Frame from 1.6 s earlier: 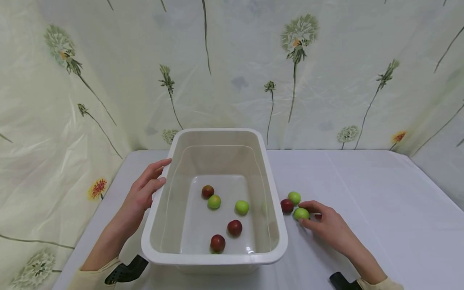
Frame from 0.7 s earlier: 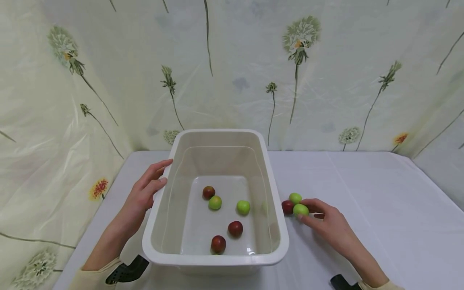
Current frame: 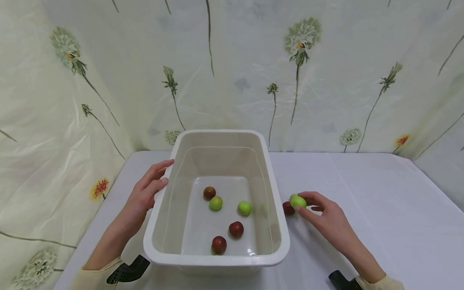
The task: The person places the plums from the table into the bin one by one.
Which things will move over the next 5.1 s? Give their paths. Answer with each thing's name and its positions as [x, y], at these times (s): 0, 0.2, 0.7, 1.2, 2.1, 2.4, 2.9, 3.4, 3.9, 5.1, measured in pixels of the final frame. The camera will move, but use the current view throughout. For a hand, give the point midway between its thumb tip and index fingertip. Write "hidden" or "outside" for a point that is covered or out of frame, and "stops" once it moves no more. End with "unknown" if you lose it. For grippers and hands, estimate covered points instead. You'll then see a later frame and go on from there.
green plum: [299, 203] [298, 199] [295, 188] [294, 176] [286, 146] [274, 144] [256, 147] [240, 159] [239, 167] [212, 172]
right hand: [302, 199] [302, 194] [300, 184] [299, 175] [292, 151] [281, 148] [265, 149] [248, 163] [246, 171] [262, 159]

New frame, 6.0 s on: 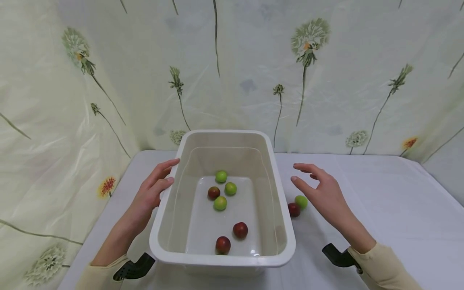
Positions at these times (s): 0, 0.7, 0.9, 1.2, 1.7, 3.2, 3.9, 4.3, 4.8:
green plum: [301, 202] [301, 202] [301, 202] [301, 202] [302, 201] [303, 197] [298, 196] [297, 191] [294, 177]
right hand: [299, 171] [308, 186] [308, 188] [307, 191] [306, 195] [306, 193] [302, 192] [300, 189] [298, 175]

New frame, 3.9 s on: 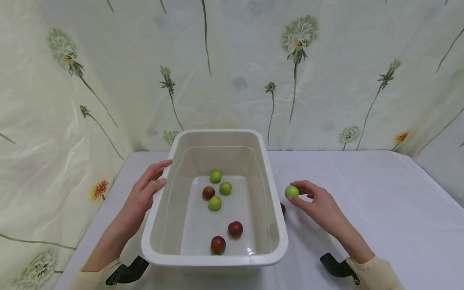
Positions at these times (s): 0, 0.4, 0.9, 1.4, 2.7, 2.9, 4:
green plum: [291, 193] [290, 189] [287, 174] [286, 161] [241, 158] [236, 164] [229, 201]
right hand: [296, 189] [294, 186] [291, 172] [291, 159] [248, 159] [244, 165] [243, 169]

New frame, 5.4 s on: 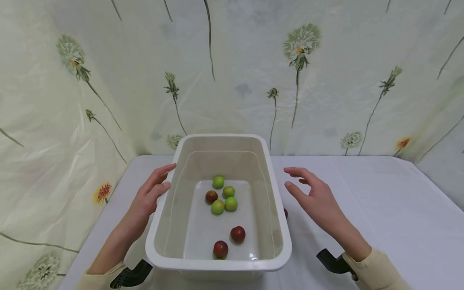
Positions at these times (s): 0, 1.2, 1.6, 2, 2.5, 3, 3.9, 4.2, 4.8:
dark red plum: [286, 213] [286, 213] [286, 213] [286, 210] [286, 206] [288, 202] [291, 190] [291, 178] [289, 163]
right hand: [292, 176] [287, 200] [284, 206] [283, 208] [286, 205] [290, 199] [294, 187] [294, 176] [294, 162]

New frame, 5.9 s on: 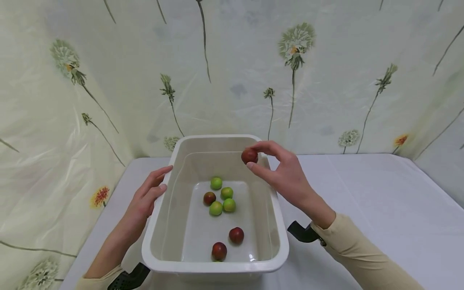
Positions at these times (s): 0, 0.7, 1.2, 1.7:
dark red plum: [249, 156] [240, 173] [240, 177] [247, 230]
right hand: [257, 157] [248, 174] [248, 172] [250, 168]

